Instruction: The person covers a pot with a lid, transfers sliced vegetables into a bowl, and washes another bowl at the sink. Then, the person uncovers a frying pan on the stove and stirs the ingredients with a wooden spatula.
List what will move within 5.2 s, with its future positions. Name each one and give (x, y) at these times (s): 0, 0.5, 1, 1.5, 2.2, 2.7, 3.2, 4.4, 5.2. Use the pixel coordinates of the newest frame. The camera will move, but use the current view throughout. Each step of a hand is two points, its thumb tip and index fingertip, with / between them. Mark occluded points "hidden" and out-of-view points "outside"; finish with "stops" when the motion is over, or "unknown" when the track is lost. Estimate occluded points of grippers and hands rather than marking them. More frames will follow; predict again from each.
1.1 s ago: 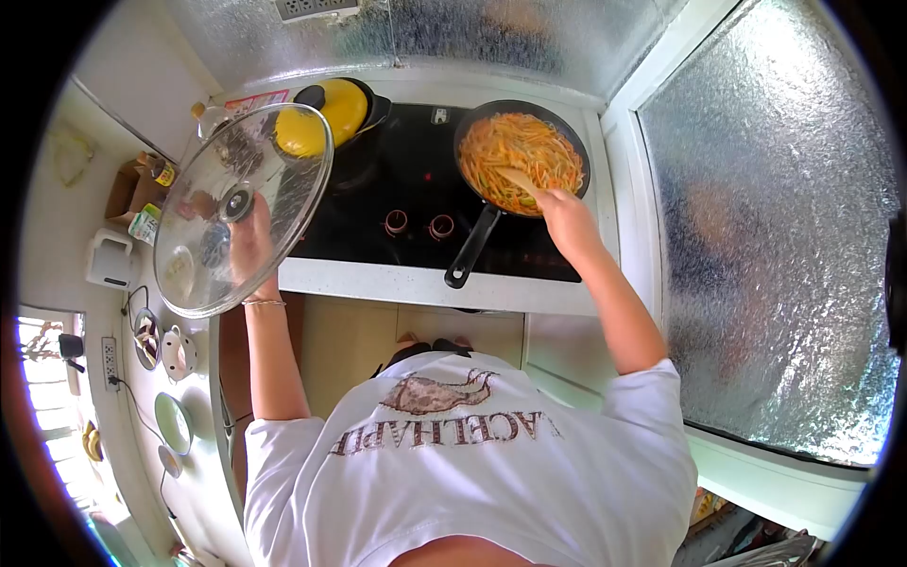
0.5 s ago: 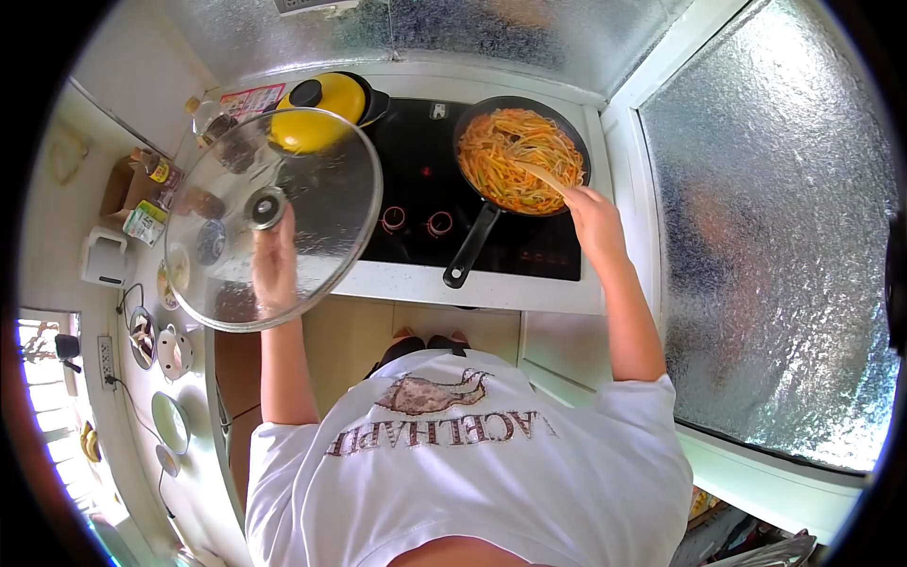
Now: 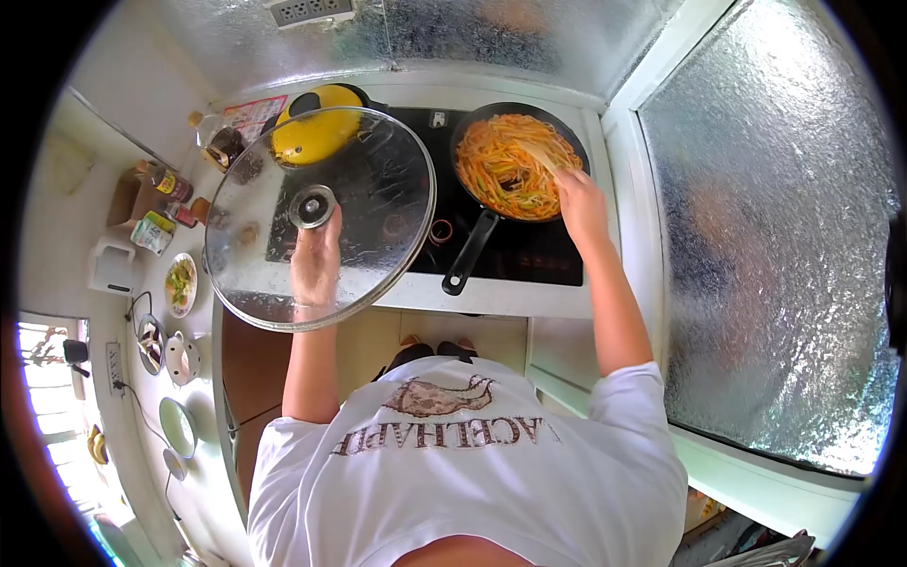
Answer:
glass pan lid: (319, 217) (263, 244) (258, 255) (263, 253) (266, 254) (266, 251) (263, 250) (259, 255) (255, 261)
wooden spatula: (541, 157) (520, 184) (521, 150) (515, 169) (534, 194) (543, 151) (533, 183) (566, 140) (535, 150)
left hand: (298, 225)/(309, 203) (269, 251)/(270, 231) (276, 255)/(270, 239) (261, 263)/(260, 241) (258, 264)/(261, 242) (262, 260)/(263, 238) (261, 264)/(261, 239) (257, 266)/(258, 243) (253, 273)/(254, 248)
right hand: (565, 183)/(558, 172) (554, 204)/(548, 195) (542, 169)/(538, 165) (551, 184)/(542, 173) (563, 200)/(559, 196) (561, 171)/(559, 163) (564, 195)/(562, 188) (586, 159)/(584, 152) (557, 166)/(552, 159)

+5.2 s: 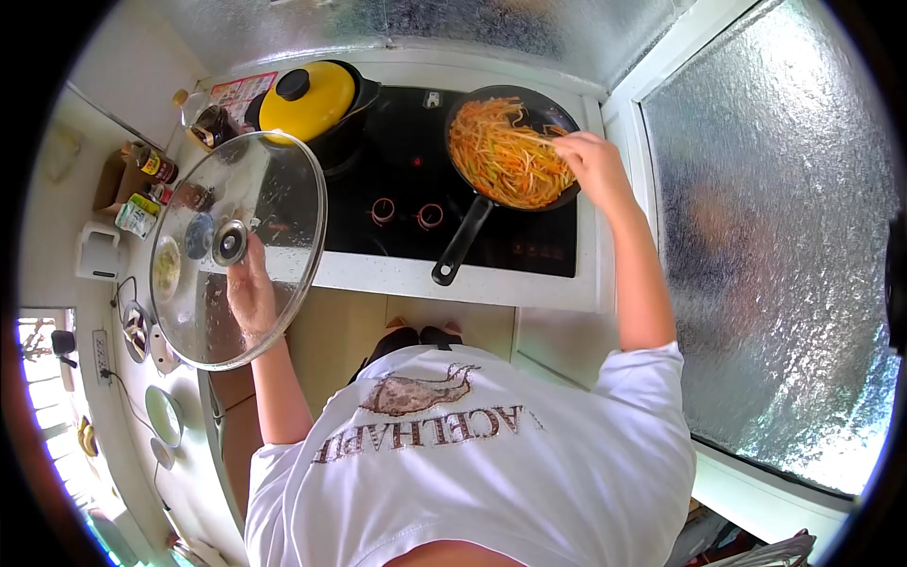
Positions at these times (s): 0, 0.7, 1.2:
wooden spatula: (536, 137) (496, 136) (533, 139)
right hand: (558, 155)/(553, 148) (534, 119)/(535, 122) (565, 122)/(563, 123)

